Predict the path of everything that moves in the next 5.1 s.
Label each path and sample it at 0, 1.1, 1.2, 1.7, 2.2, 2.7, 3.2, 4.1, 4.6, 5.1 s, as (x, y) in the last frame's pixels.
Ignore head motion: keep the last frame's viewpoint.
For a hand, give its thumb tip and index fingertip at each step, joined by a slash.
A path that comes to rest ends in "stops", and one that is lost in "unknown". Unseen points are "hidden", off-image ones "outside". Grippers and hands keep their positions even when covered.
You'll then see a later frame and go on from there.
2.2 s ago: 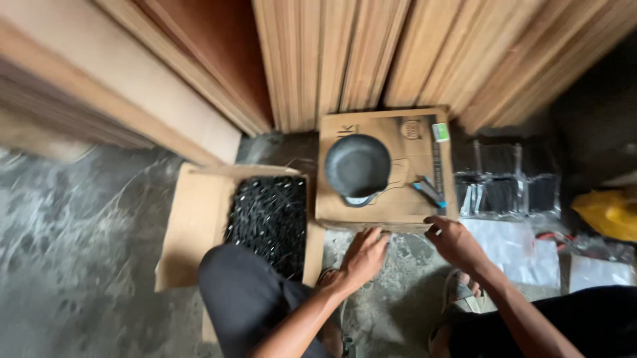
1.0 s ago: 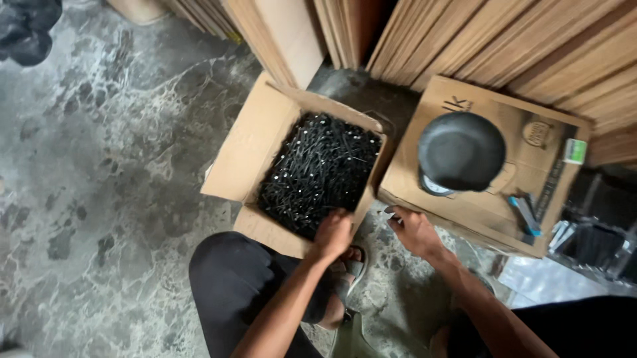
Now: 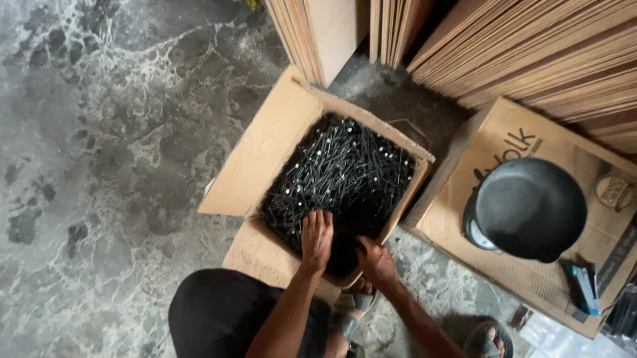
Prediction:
long dark nail: hidden (369, 216) (372, 217) (362, 237) (380, 226) (442, 212) (511, 197) stops
long dark nail: hidden hidden hidden hidden (356, 223) hidden hidden (494, 197) stops
left hand: (324, 221)/(324, 218) (368, 260)/(363, 262) (352, 244)/(345, 248) (316, 221)/(316, 224) (379, 255)/(379, 255) (401, 273)/(407, 267) (379, 262)/(376, 259) (299, 228)/(295, 227) (296, 230)/(299, 227) (354, 238)/(352, 229)
right hand: (355, 250)/(356, 240) (358, 226)/(358, 228) (364, 227)/(363, 231) (363, 253)/(364, 260) (385, 253)/(379, 254) (524, 272)/(506, 234) (510, 216)/(522, 214) (391, 272)/(385, 255) (399, 271)/(394, 256) (402, 268)/(395, 260)

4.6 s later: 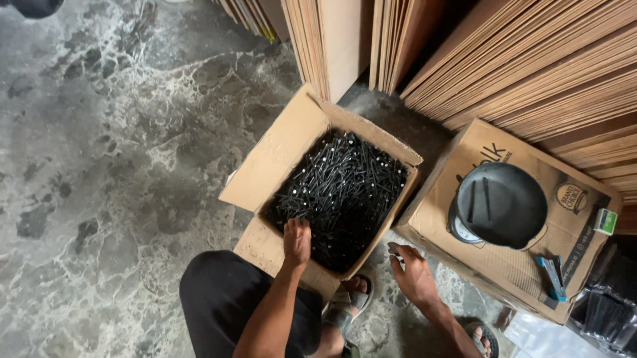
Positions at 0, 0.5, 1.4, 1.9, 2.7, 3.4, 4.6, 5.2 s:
small bunch of dark nails: hidden hidden hidden hidden hidden (427, 256) (492, 205) (492, 205)
left hand: (302, 227)/(305, 225) (356, 225)/(355, 218) (344, 240)/(349, 238) (337, 215)/(339, 214) (347, 213)/(349, 213) (419, 262)/(434, 255) (331, 210)/(323, 208) (330, 208)/(326, 206)
right hand: (394, 259)/(389, 246) (396, 252)/(390, 247) (486, 222)/(494, 216) (435, 243)/(433, 226) (416, 251)/(414, 242) (441, 240)/(435, 239) (427, 241)/(428, 231) (423, 246)/(422, 233)

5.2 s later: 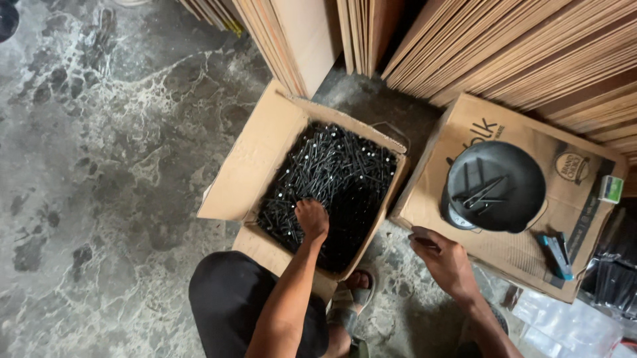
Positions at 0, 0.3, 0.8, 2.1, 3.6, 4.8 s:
small bunch of dark nails: hidden hidden (363, 199) (489, 192) (489, 192) hidden
small bunch of dark nails: hidden hidden hidden hidden (390, 216) (475, 188)
left hand: (320, 208)/(315, 206) (326, 212)/(321, 208) (362, 208)/(360, 209) (322, 219)/(322, 216) (386, 230)/(396, 220) (318, 214)/(323, 208)
right hand: (413, 245)/(412, 230) (414, 245)/(412, 231) (406, 246)/(403, 233) (443, 226)/(445, 212) (413, 232)/(398, 238) (462, 220)/(466, 203)

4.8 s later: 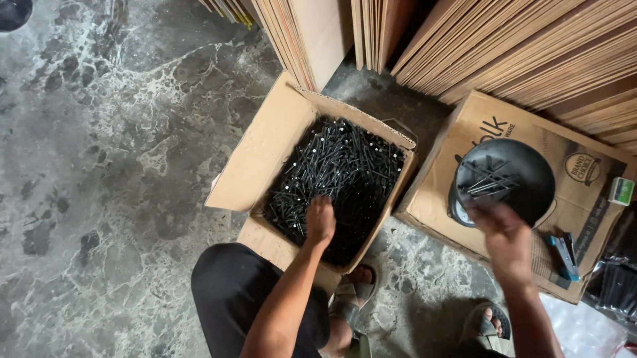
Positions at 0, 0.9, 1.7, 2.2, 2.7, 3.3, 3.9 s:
small bunch of dark nails: hidden hidden (419, 224) (439, 216) hidden hidden hidden
left hand: (324, 208)/(330, 203) (332, 198)/(331, 197) (424, 248)/(439, 241) (430, 255)/(453, 249) (330, 218)/(337, 212) (318, 188)/(321, 184) (319, 182)/(322, 182)
right hand: (471, 217)/(476, 200) (417, 241)/(413, 227) (433, 228)/(423, 233) (445, 252)/(441, 232) (493, 213)/(495, 202) (413, 243)/(406, 229) (394, 253)/(386, 243)

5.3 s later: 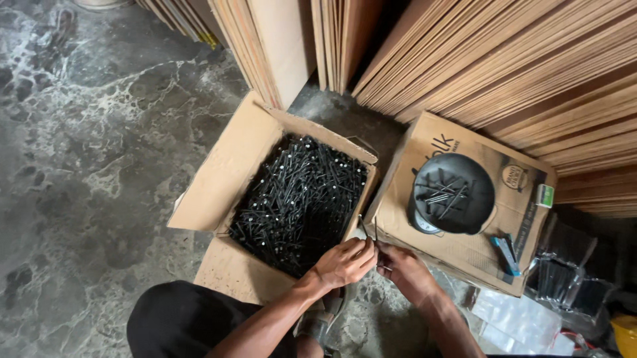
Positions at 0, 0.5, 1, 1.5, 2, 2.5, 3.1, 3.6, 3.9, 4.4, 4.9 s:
small bunch of dark nails: (370, 232) (416, 234) (470, 211) hidden hidden hidden hidden hidden hidden hidden hidden
long dark nail: hidden hidden hidden hidden hidden (316, 227) (363, 212) hidden hidden hidden hidden
left hand: (371, 256)/(376, 249) (420, 284)/(432, 275) (370, 247)/(378, 241) (301, 234)/(304, 228) (307, 234)/(310, 236) (306, 235)/(310, 233) (371, 220)/(367, 220) (349, 207)/(350, 201) (311, 224)/(314, 221) (315, 234)/(317, 230) (318, 231)/(321, 231)
right hand: (382, 246)/(375, 248) (417, 249)/(409, 241) (454, 218)/(458, 215) (378, 244)/(376, 233) (368, 255)/(362, 246) (374, 252)/(368, 244) (368, 246)/(368, 236) (406, 240)/(406, 232) (438, 223)/(442, 223) (383, 247)/(381, 236) (370, 260)/(366, 251)

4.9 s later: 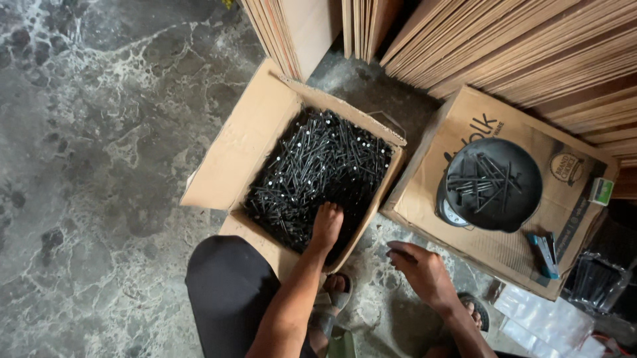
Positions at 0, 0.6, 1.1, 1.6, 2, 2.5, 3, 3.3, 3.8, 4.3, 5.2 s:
small bunch of dark nails: hidden hidden (341, 182) (427, 214) (433, 221) hidden hidden hidden hidden hidden hidden
small bunch of dark nails: hidden hidden hidden hidden hidden hidden hidden hidden hidden (289, 193) (427, 232)
left hand: (336, 213)/(339, 214) (336, 213)/(337, 212) (327, 197)/(329, 196) (401, 227)/(403, 225) (407, 242)/(410, 237) (336, 216)/(338, 218) (299, 187)/(295, 182) (301, 172)/(295, 157) (300, 161)/(299, 159) (302, 202)/(298, 201) (354, 233)/(355, 229)
right hand: (392, 256)/(388, 245) (394, 253)/(390, 244) (385, 251)/(378, 244) (414, 230)/(400, 226) (423, 230)/(418, 223) (469, 218)/(477, 205) (359, 249)/(356, 236) (345, 246)/(341, 237) (350, 255)/(345, 245) (357, 254)/(353, 246) (431, 224)/(425, 218)

